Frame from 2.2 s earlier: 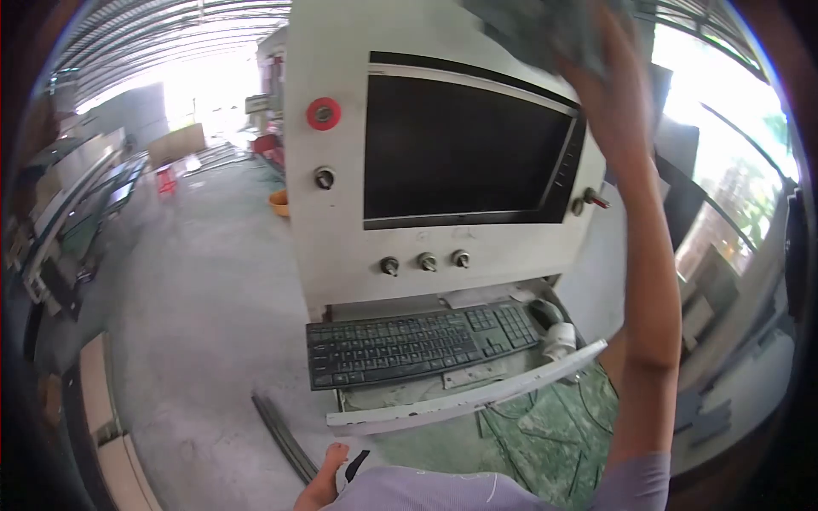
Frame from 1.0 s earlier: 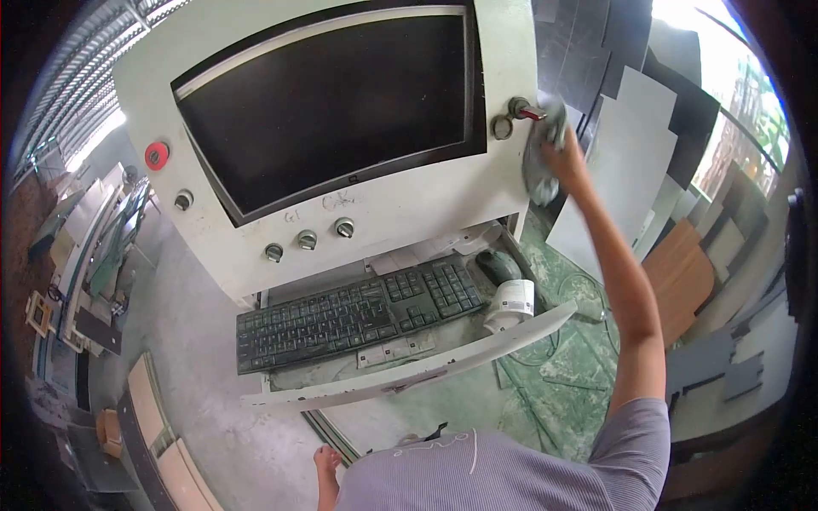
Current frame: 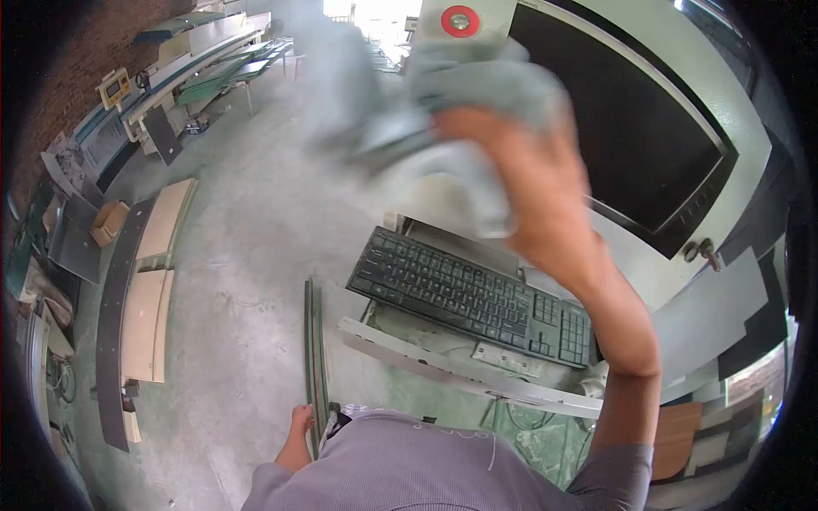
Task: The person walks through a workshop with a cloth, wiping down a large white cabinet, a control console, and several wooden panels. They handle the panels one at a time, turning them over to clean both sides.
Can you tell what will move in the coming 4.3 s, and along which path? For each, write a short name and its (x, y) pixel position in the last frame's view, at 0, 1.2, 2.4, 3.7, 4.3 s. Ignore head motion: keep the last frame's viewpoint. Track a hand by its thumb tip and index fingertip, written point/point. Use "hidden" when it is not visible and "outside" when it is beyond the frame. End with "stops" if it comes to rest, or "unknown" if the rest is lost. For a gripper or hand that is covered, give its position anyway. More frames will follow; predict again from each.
gray-blue cloth: (428, 115) (547, 423) outside hidden (97, 480)
left hand: (312, 405)/(313, 409) (366, 389)/(364, 385) outside unknown
right hand: (475, 170)/(453, 120) (541, 439)/(563, 442) outside unknown

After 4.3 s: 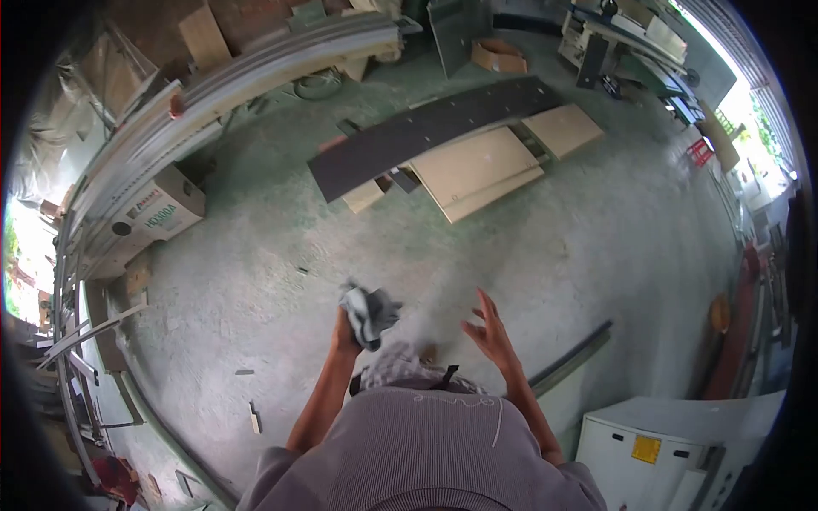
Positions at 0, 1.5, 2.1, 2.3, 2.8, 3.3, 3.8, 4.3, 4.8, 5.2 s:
gray-blue cloth: (368, 313) (612, 172) (644, 138) (644, 114) (636, 93) (648, 97) (646, 96) (639, 82) (628, 79) (631, 78)
left hand: (348, 296)/(374, 294) (489, 162)/(487, 165) (550, 140)/(545, 145) (601, 110)/(597, 115) (634, 92)/(635, 97) (648, 93)/(646, 99) (648, 96)/(643, 99) (624, 94)/(618, 95) (641, 159)/(641, 165) (643, 144)/(641, 149)
right hand: (463, 325)/(479, 292) (614, 171)/(615, 176) (645, 135)/(645, 141) (645, 111)/(645, 117) (642, 90)/(643, 97) (655, 98)/(649, 103) (652, 98)/(648, 100) (644, 85)/(640, 86) (634, 79)/(627, 79) (635, 77)/(629, 78)

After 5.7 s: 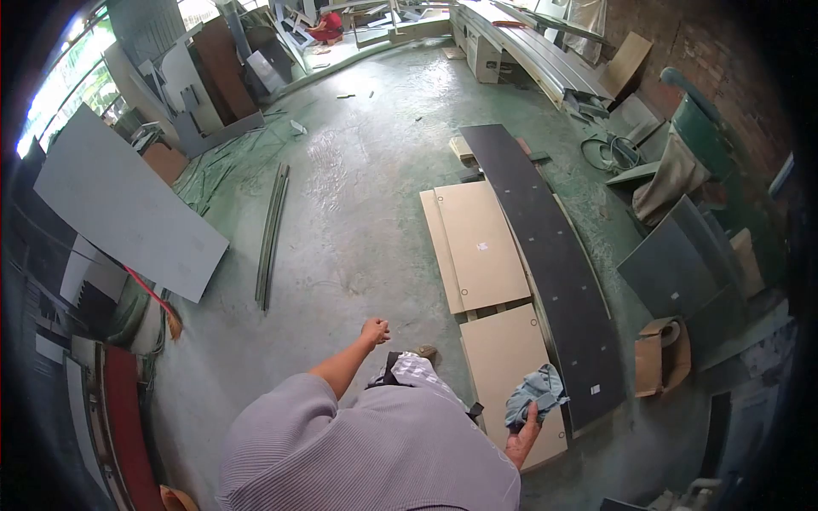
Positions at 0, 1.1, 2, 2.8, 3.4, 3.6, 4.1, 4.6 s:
gray-blue cloth: (536, 393) (525, 320) (515, 328) (514, 334) (522, 421) (499, 451) (524, 392) (533, 318)
left hand: (387, 321)/(387, 323) (382, 282)/(384, 285) (379, 306)/(380, 307) (381, 313)/(382, 314) (408, 282)/(407, 284) (423, 280)/(421, 283) (496, 303)/(494, 304) (522, 308)/(518, 309)
right hand: (536, 405)/(535, 399) (526, 330)/(529, 327) (517, 338)/(522, 334) (516, 343)/(517, 337) (529, 418)/(521, 420) (508, 447)/(496, 454) (518, 393)/(532, 400) (529, 316)/(536, 324)

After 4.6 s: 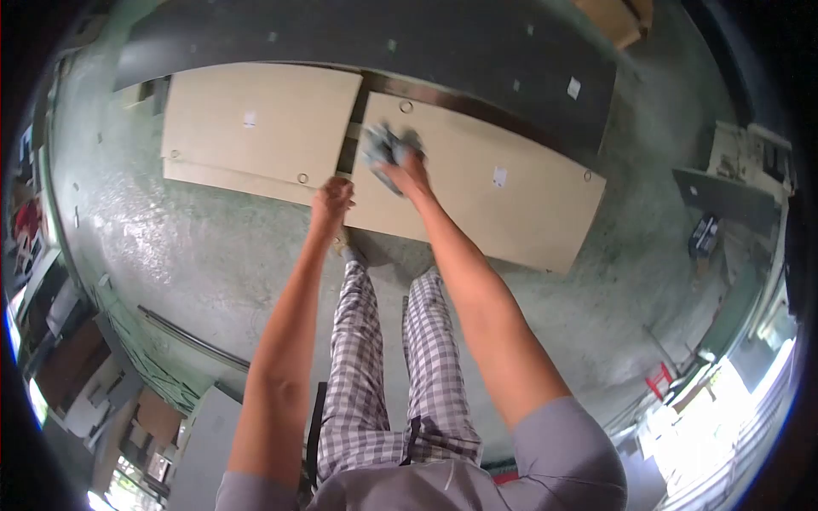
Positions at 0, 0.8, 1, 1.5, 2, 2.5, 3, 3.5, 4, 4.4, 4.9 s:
gray-blue cloth: (390, 152) (586, 252) (434, 165) (543, 262) (554, 193) (361, 232) (528, 295) (243, 401) (487, 399) (501, 449) (256, 424)
left hand: (353, 188)/(352, 189) (388, 229)/(385, 227) (374, 204)/(368, 201) (396, 187)/(390, 169) (405, 226)/(402, 204) (379, 257)/(374, 248) (335, 295)/(329, 285) (193, 408)/(191, 393) (235, 462)/(230, 450) (253, 475)/(247, 460) (180, 437)/(178, 427)
right hand: (381, 167)/(405, 146) (578, 236)/(589, 244) (432, 194)/(446, 180) (535, 265)/(546, 263) (538, 197)/(555, 197) (378, 246)/(379, 224) (516, 313)/(539, 282) (266, 431)/(260, 383) (483, 415)/(497, 386) (487, 461)/(503, 437) (271, 440)/(258, 415)

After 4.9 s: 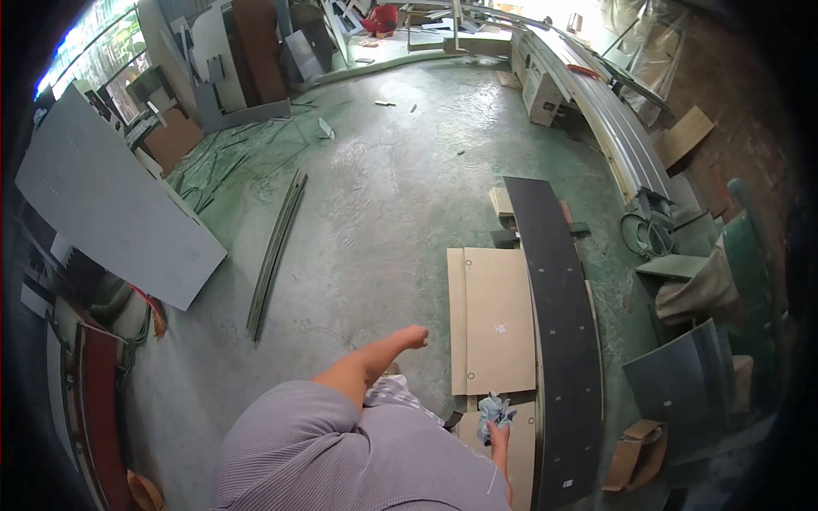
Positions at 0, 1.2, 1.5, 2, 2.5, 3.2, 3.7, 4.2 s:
gray-blue cloth: (495, 415) (510, 337) (522, 338) (518, 341) (526, 344) (540, 301) (515, 243) (523, 282)
left hand: (424, 345)/(423, 340) (451, 273)/(449, 270) (448, 270)/(445, 268) (464, 271)/(462, 268) (485, 269)/(483, 267) (496, 238)/(493, 237) (487, 186)/(485, 187) (503, 219)/(503, 219)
right hand: (488, 424)/(499, 415) (506, 340)/(514, 341) (518, 340)/(527, 342) (516, 343)/(526, 343) (521, 346)/(529, 346) (537, 304)/(540, 306) (513, 242)/(520, 253) (517, 286)/(524, 292)

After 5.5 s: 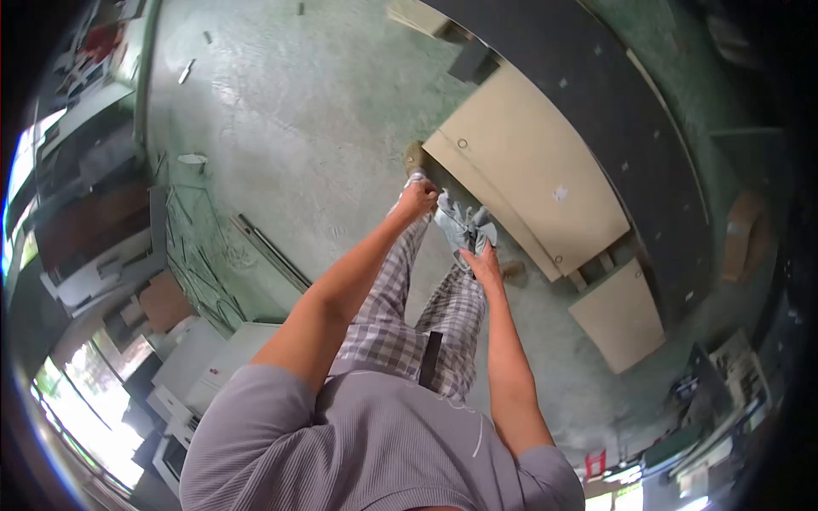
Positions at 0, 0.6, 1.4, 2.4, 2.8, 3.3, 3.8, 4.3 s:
gray-blue cloth: (464, 227) (569, 274) (431, 127) (463, 136) (613, 254) (545, 131) (523, 150) (478, 123)
left hand: (436, 196)/(436, 195) (489, 209)/(487, 208) (482, 244)/(483, 241) (490, 251)/(492, 246) (500, 247)/(500, 243) (496, 245)/(496, 237) (488, 250)/(489, 240) (486, 255)/(487, 246)
right hand: (464, 250)/(483, 232) (564, 278)/(574, 281) (437, 145)/(445, 131) (469, 151)/(476, 136) (607, 243)/(617, 255) (530, 136)/(544, 136) (525, 162)/(534, 154) (475, 139)/(487, 130)

